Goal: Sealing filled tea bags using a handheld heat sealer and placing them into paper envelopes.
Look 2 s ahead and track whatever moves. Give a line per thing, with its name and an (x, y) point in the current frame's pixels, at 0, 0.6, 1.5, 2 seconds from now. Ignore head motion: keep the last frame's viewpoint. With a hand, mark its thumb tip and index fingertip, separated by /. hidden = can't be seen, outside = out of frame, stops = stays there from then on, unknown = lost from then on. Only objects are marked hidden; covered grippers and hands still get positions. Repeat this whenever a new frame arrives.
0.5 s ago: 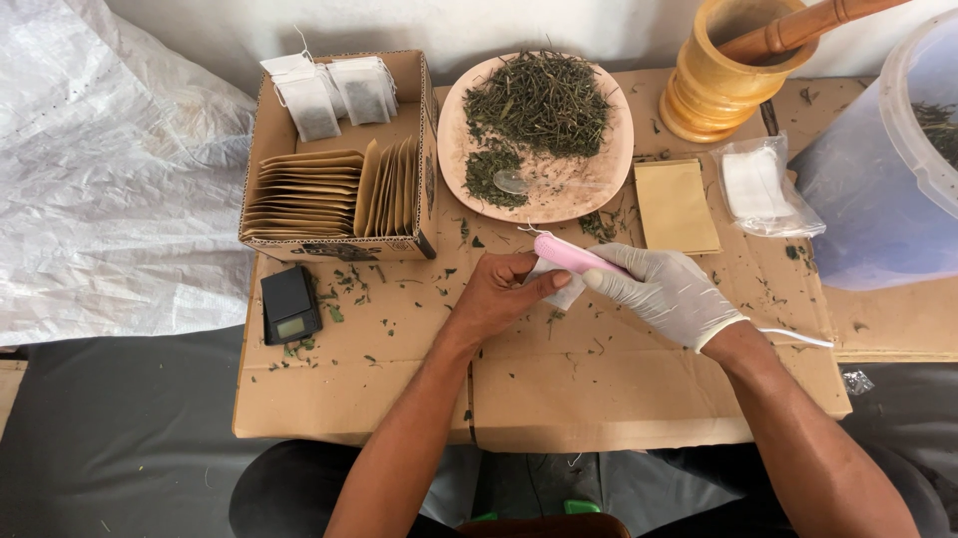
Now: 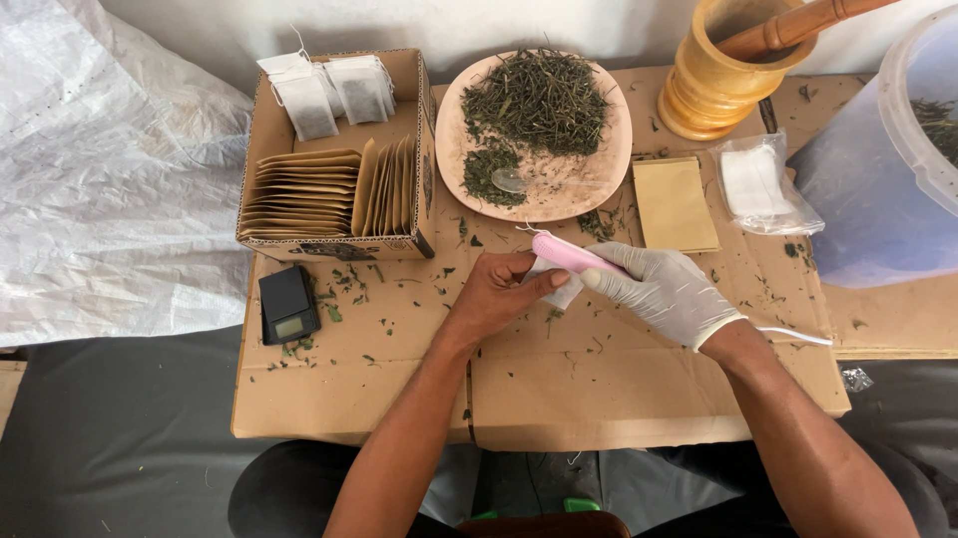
right hand: (571, 274)/(575, 253) (569, 278)/(575, 254) (589, 271)/(579, 276) (577, 271)/(578, 259)

